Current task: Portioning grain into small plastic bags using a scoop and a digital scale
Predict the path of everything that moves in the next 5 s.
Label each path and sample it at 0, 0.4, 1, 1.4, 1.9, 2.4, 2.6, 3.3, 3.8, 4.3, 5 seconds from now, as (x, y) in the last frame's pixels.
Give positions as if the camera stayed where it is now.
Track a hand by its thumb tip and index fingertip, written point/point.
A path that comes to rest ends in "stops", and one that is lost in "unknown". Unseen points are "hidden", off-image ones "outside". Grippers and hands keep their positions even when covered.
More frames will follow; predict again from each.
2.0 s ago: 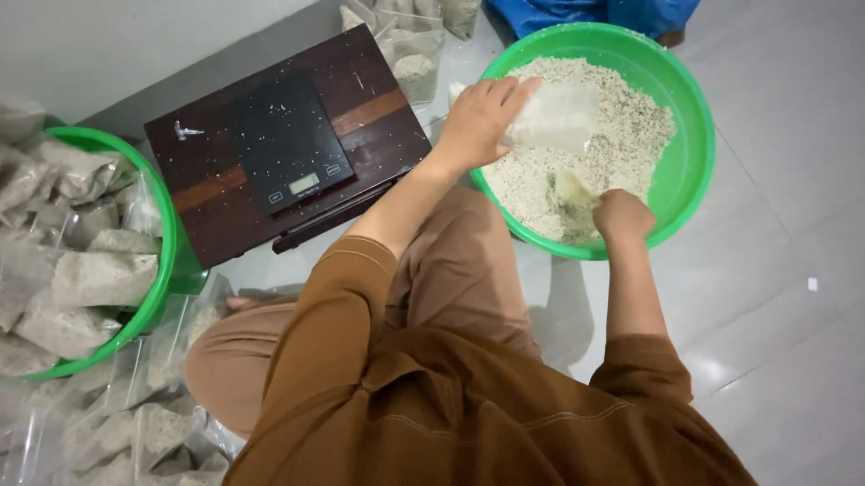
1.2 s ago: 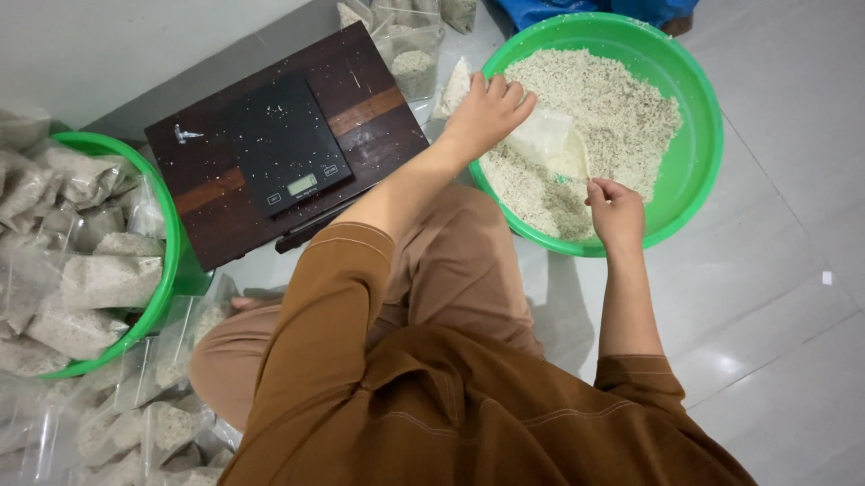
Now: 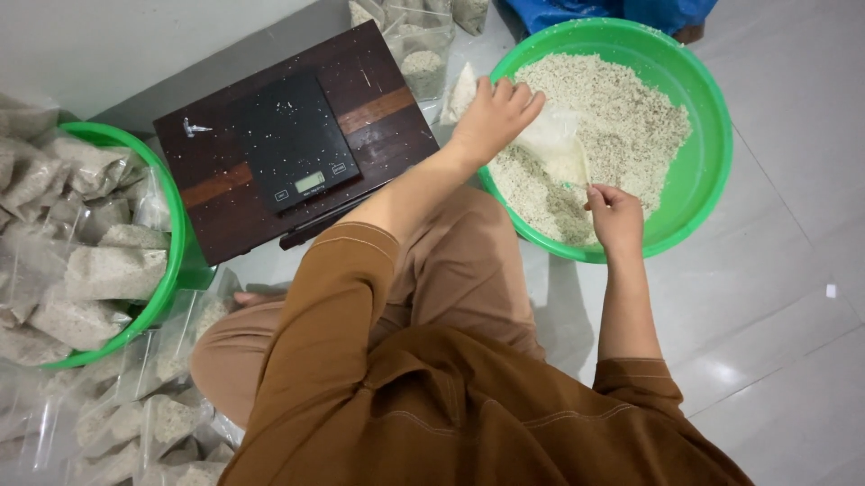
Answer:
small clear zip bag of grain: (516, 119) (541, 95) (562, 108) (564, 132) (450, 107) (226, 115) (226, 106) (223, 99) (227, 94) (235, 106) (235, 106)
cream plastic scoop: (574, 166) (582, 195) (558, 200) stops
left hand: (510, 108)/(535, 85) (521, 141)/(513, 74) (560, 156)/(533, 84) (535, 128)/(537, 114) (407, 101)/(408, 92) (174, 120)/(171, 108) (192, 131)/(161, 102) (184, 116)/(180, 103) (198, 129)/(180, 105) (161, 212)/(135, 196) (181, 274)/(170, 266)
right hand: (594, 192)/(588, 191) (605, 212)/(606, 211) (583, 137)/(605, 119) (606, 122)/(608, 119) (503, 81)/(501, 74) (254, 66)/(240, 61) (255, 93)/(234, 67) (236, 75)/(229, 75) (254, 94)/(234, 68) (319, 132)/(304, 103) (362, 170)/(348, 157)

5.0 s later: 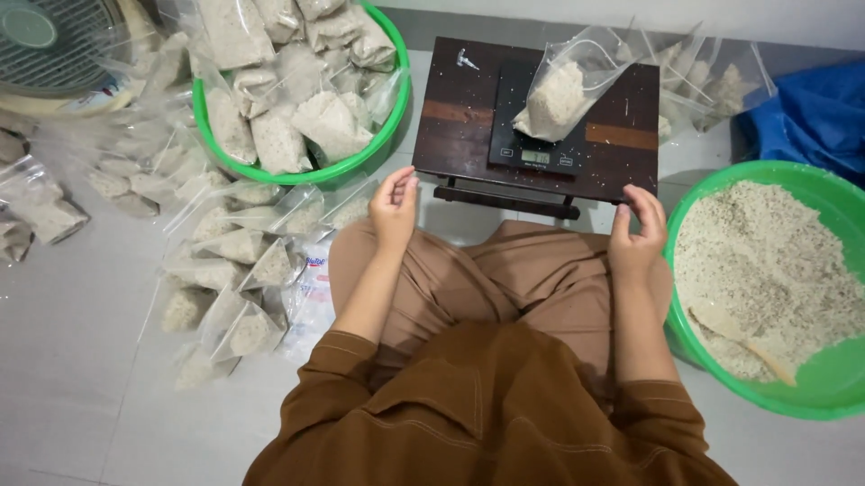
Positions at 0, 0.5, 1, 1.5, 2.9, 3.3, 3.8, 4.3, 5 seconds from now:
small clear zip bag of grain: (564, 90) (564, 90) (564, 90) (564, 90) (564, 90) (564, 90) (564, 116) (708, 186) (765, 229)
cream plastic scoop: (737, 336) (737, 336) (737, 336) (737, 336) (737, 336) (737, 336) (737, 336) (737, 336) (718, 333)
left hand: (414, 180)/(412, 169) (413, 180)/(415, 172) (414, 180)/(415, 172) (413, 180)/(416, 173) (413, 178)/(416, 174) (516, 156)/(503, 125) (591, 165)/(544, 82) (674, 213)/(724, 151) (710, 233)/(789, 199)
right hand: (623, 204)/(627, 188) (620, 203)/(620, 190) (615, 203)/(614, 197) (611, 203)/(613, 200) (615, 198)/(613, 195) (608, 108)/(641, 59) (596, 130)/(597, 134) (782, 303)/(769, 287) (755, 353)/(747, 354)

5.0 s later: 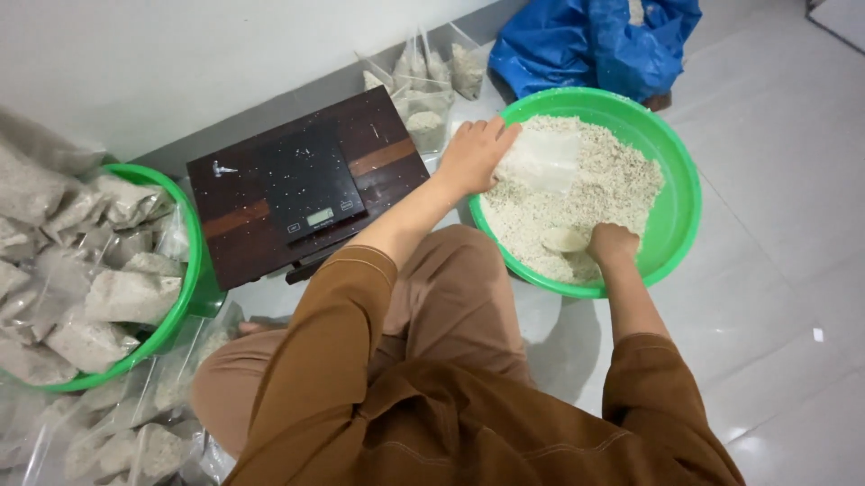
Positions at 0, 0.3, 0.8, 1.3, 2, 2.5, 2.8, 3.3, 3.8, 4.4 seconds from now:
small clear zip bag of grain: (527, 154) (526, 156) (518, 153) (522, 153) (519, 155) (515, 157) (513, 157) (511, 156) (509, 158) (542, 148)
cream plastic scoop: (574, 240) (572, 225) (563, 210) (565, 208) (570, 199) (564, 204) (562, 203) (559, 202) (559, 202) (613, 177)
left hand: (491, 182)/(516, 128) (482, 170)/(518, 126) (520, 126)/(521, 133) (525, 129)/(529, 134) (519, 129)/(522, 132) (517, 129)/(517, 134) (512, 132)/(514, 135) (511, 133)/(515, 132) (509, 133)/(515, 135) (506, 180)/(514, 131)
right hand: (603, 240)/(602, 244) (598, 238)/(601, 235) (592, 231)/(593, 225) (592, 229)/(594, 223) (599, 225)/(601, 221) (592, 228)/(594, 222) (590, 226)/(592, 221) (586, 226)/(588, 221) (586, 226)/(588, 221) (633, 214)/(630, 203)

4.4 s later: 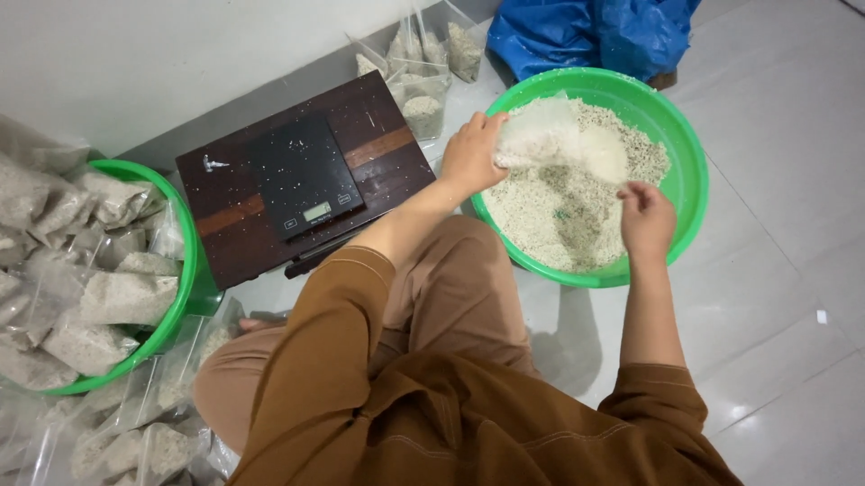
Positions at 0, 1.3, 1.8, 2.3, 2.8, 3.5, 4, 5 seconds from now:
small clear zip bag of grain: (535, 135) (549, 144) (541, 150) (518, 152) (380, 144) (287, 151) stops
cream plastic scoop: (608, 162) (638, 133) (572, 231) (543, 240) stops
left hand: (499, 169)/(506, 118) (524, 184)/(516, 134) (535, 194)/(511, 137) (528, 196)/(486, 134) (335, 138)/(336, 130) (235, 193)/(209, 164) (211, 297)/(198, 284) (219, 281)/(212, 272)
right hand: (630, 200)/(627, 189) (666, 191)/(666, 161) (586, 239)/(586, 227) (538, 158)/(543, 162) (403, 124)/(402, 120) (307, 173)/(282, 126) (390, 195)/(381, 175) (382, 200)/(380, 202)

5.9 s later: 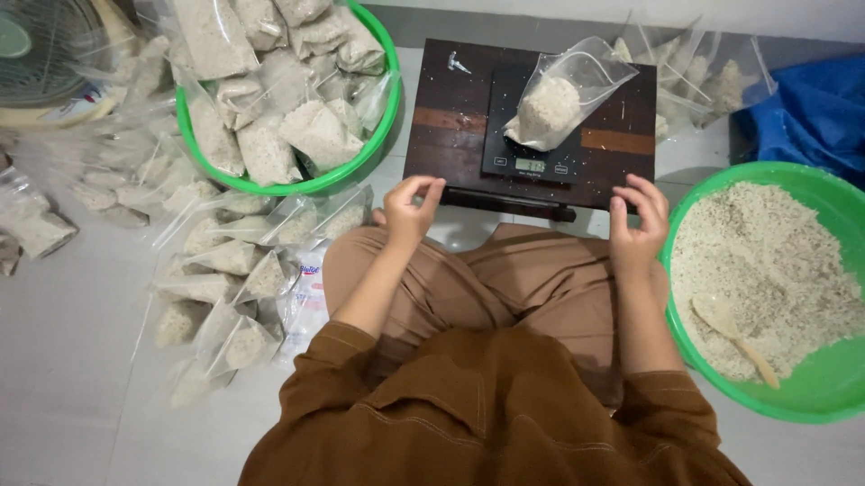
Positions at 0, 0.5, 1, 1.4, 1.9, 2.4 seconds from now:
small clear zip bag of grain: (560, 103) (552, 97) (536, 151) (445, 246) (330, 296) (213, 293)
left hand: (442, 180)/(440, 183) (555, 107)/(552, 55) (541, 132)/(536, 123) (433, 235)/(428, 227) (290, 306)/(294, 300) (133, 335)/(129, 325)
right hand: (616, 197)/(615, 192) (574, 106)/(587, 62) (559, 132)/(570, 126) (445, 229)/(449, 222) (329, 272)/(319, 273) (205, 252)/(202, 249)

